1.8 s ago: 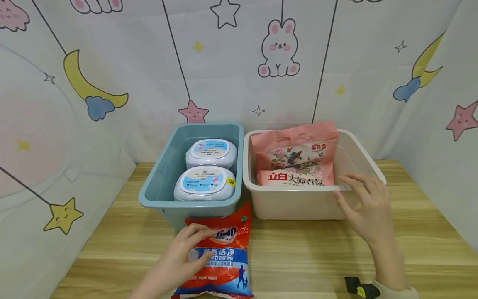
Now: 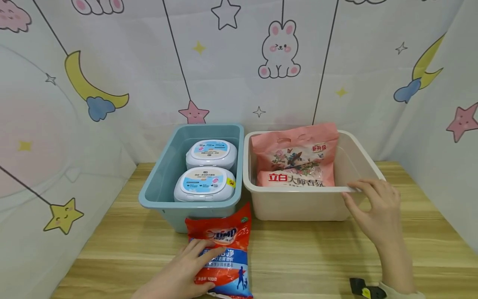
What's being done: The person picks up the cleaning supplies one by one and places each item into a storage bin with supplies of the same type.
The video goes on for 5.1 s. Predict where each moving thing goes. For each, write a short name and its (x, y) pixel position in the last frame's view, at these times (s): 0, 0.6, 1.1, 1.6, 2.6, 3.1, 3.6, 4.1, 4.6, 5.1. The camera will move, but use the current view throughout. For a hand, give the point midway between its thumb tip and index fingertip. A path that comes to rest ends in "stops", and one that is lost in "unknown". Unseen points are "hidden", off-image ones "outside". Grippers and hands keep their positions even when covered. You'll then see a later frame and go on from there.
red and blue detergent bag: (217, 254) (218, 254) (218, 254) (219, 254) (219, 256) (221, 258) (225, 260) (232, 261) (241, 260) (248, 258)
left hand: (221, 266) (222, 268) (223, 269) (223, 270) (223, 271) (223, 270) (224, 268) (231, 271) (238, 271) (246, 270)

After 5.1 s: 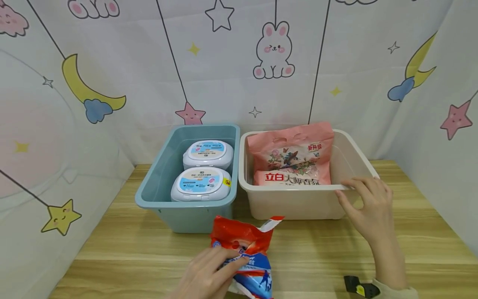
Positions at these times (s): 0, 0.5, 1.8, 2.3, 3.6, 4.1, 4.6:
red and blue detergent bag: (243, 257) (249, 253) (258, 247) (261, 240) (277, 212) (278, 202) (278, 187)
left hand: (241, 269) (249, 267) (258, 260) (260, 252) (272, 226) (272, 216) (271, 200)

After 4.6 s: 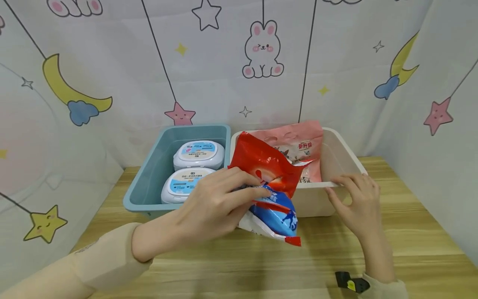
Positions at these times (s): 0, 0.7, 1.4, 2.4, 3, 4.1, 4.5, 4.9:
red and blue detergent bag: (267, 186) (279, 171) (285, 156) (281, 153) (275, 155) (271, 162) (271, 165) (272, 167)
left hand: (261, 199) (272, 182) (280, 163) (278, 152) (275, 151) (270, 159) (272, 167) (271, 170)

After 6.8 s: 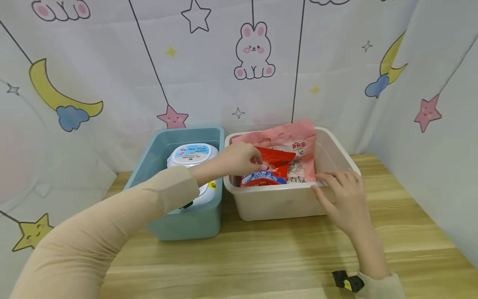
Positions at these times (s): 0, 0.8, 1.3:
left hand: (259, 167) (247, 171) (235, 177)
right hand: (310, 182) (307, 170) (300, 170)

